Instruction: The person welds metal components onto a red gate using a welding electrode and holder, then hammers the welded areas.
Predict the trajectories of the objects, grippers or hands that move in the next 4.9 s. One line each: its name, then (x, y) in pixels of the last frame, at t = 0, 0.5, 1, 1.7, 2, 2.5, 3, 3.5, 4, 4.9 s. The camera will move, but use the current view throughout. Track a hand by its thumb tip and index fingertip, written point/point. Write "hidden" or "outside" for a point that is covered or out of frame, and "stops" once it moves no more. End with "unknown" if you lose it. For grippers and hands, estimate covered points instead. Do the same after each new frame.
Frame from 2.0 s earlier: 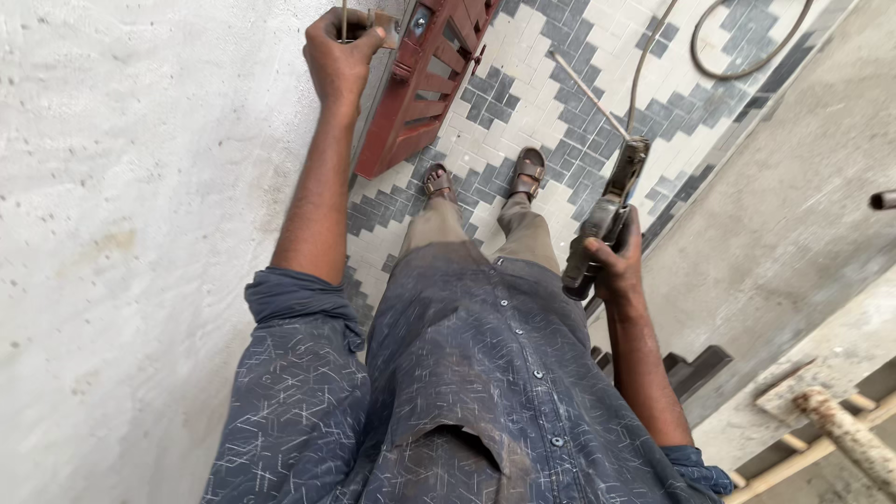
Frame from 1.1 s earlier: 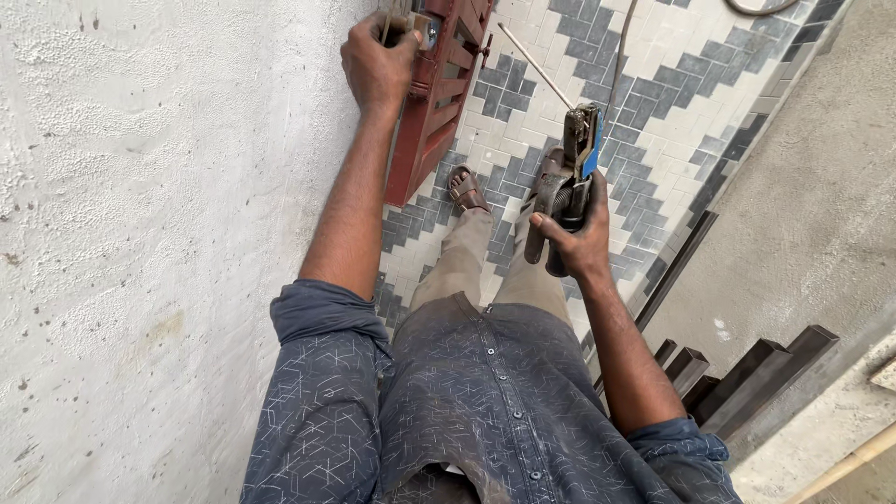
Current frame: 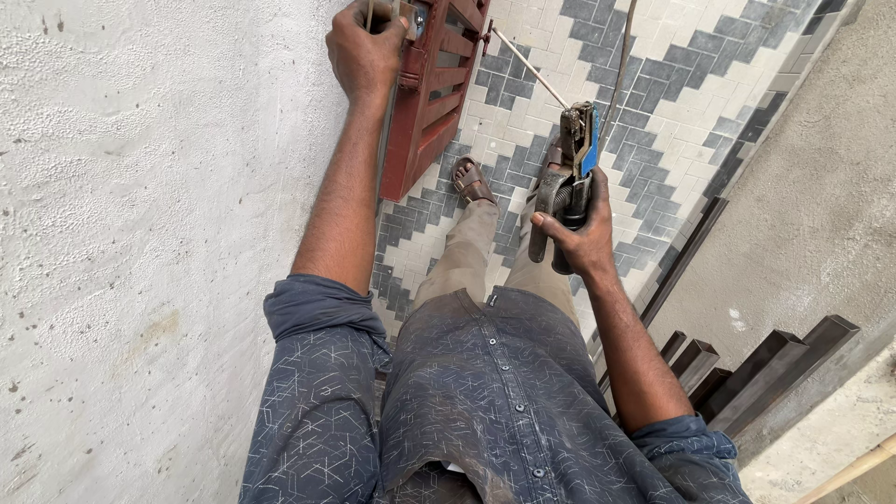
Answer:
black and blue electrode holder: (573, 185) (571, 187) (568, 185) (561, 178) (556, 178) (549, 171) (531, 160) (524, 149) stops
right hand: (536, 217)/(587, 163) (536, 221)/(584, 167) (536, 219)/(584, 165) (527, 216)/(577, 158) (524, 216)/(572, 156) (518, 208)/(564, 149) (505, 197)/(546, 140) (495, 186)/(541, 128) (490, 183)/(534, 122) (488, 186)/(532, 117)

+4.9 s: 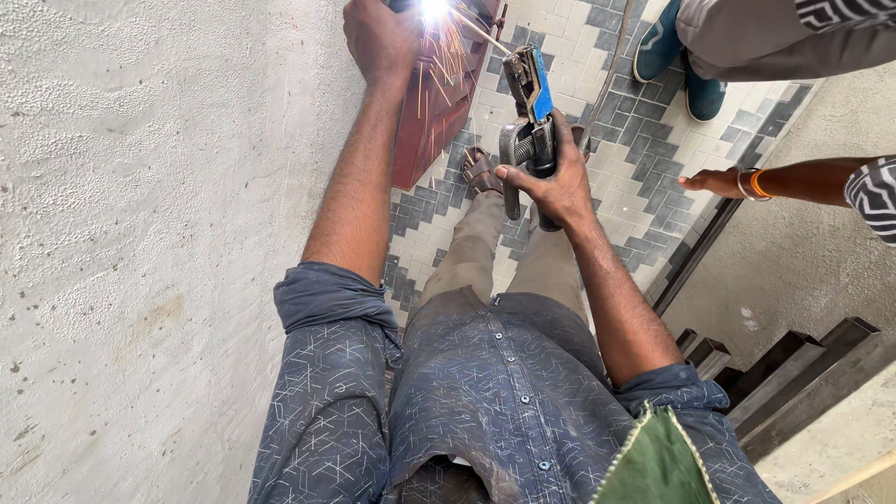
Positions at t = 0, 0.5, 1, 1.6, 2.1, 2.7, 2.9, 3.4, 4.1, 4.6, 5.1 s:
black and blue electrode holder: (533, 133) (526, 136) (521, 134) (537, 130) (559, 130) (610, 133) (644, 109) outside outside outside outside
loose welding rod: hidden hidden hidden hidden (370, 8) (327, 163) (361, 168) outside outside outside outside
red metal gate: (444, 81) (444, 81) (444, 81) (444, 81) (444, 81) (444, 81) (444, 81) outside outside outside outside
left hand: (407, 0)/(395, 6) outside/(394, 5) outside/(394, 10) outside/(398, 1) outside/(391, 17) (344, 171)/(353, 181) (371, 160)/(376, 177) (468, 2)/(470, 11) outside outside outside
right hand: (499, 175)/(547, 104) (492, 180)/(545, 108) (488, 181)/(542, 109) (502, 171)/(555, 104) (524, 165)/(572, 107) (574, 147)/(611, 111) (610, 116)/(646, 83) outside outside outside outside

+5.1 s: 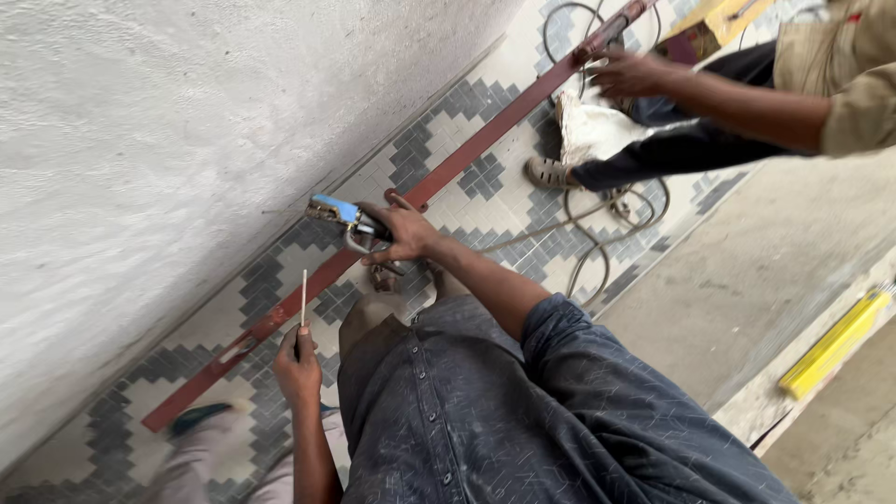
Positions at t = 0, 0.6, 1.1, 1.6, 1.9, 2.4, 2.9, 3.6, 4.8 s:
black and blue electrode holder: (357, 227) (382, 214) (380, 214) (365, 216) (364, 217) (351, 218) (367, 238) (329, 224) (334, 223)
loose welding rod: (302, 319) (357, 343) (376, 346) (372, 274) (364, 281) (364, 254) (361, 278) (324, 268) (333, 268)
red metal gate: (427, 189) (409, 200) (388, 227) (390, 225) (381, 229) (376, 227) (354, 252) (359, 270) (425, 245)
left hand: (305, 330)/(308, 327) (361, 341)/(354, 337) (377, 343)/(383, 349) (376, 260)/(383, 265) (370, 266)/(375, 282) (374, 241)/(377, 240) (352, 253)/(361, 254) (314, 235)/(330, 236) (324, 231)/(341, 239)
right hand: (364, 265)/(356, 200) (404, 248)/(384, 197) (394, 245)/(371, 196) (376, 248)/(362, 194) (370, 248)/(357, 191) (369, 231)/(356, 195) (513, 299)/(524, 274) (709, 465)/(753, 486) outside

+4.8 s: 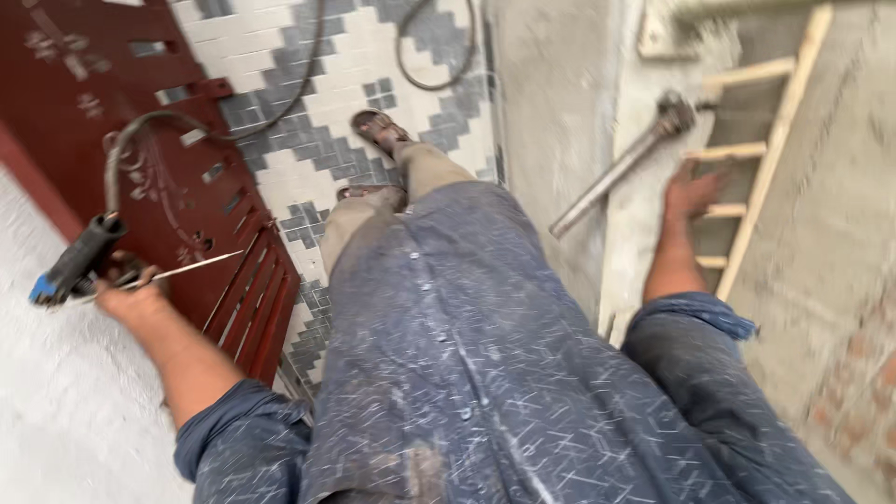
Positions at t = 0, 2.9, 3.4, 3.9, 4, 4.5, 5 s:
black and blue electrode holder: (78, 262) (72, 223) (89, 212) (68, 227) (66, 236) (57, 248) (53, 250)
loose welding rod: (151, 277) (115, 237) (126, 229) (105, 244) (106, 247) (99, 242) (98, 239)
red metal gate: (147, 175) (133, 239) (146, 242) stops
metal-handled hammer: (623, 164) hidden hidden outside hidden hidden hidden
left hand: (87, 274)/(106, 261) (101, 239)/(131, 216) (112, 231)/(140, 208) (97, 248)/(124, 223) (92, 251)/(121, 226) (73, 251)/(101, 224) (69, 254)/(95, 221)

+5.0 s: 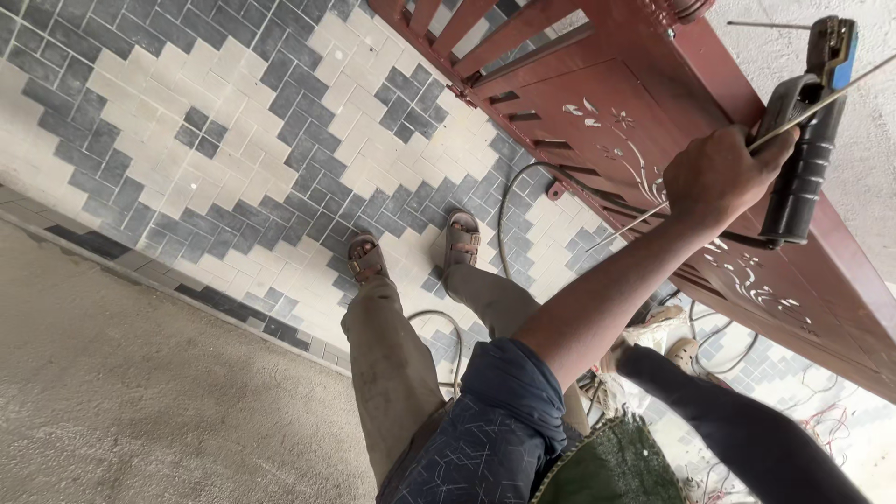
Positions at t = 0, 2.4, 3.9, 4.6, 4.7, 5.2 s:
black and blue electrode holder: (809, 129) hidden (646, 277) (615, 200) (611, 200) (603, 199)
loose welding rod: (749, 148) hidden outside outside stops
right hand: (549, 299)/(555, 282) (628, 313)/(625, 304) (604, 308)/(657, 263) (579, 219)/(631, 197) (575, 217)/(629, 195) (569, 216)/(620, 194)

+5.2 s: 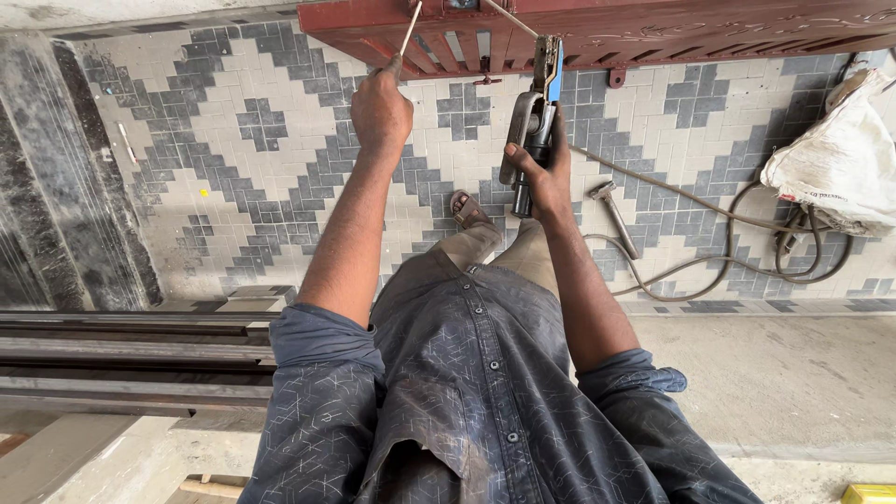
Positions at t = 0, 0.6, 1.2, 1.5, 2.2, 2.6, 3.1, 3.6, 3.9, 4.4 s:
black and blue electrode holder: (535, 123) (535, 125) (538, 117) (540, 116) (534, 121) (538, 117) (548, 114) (558, 116) (553, 122) (546, 114)

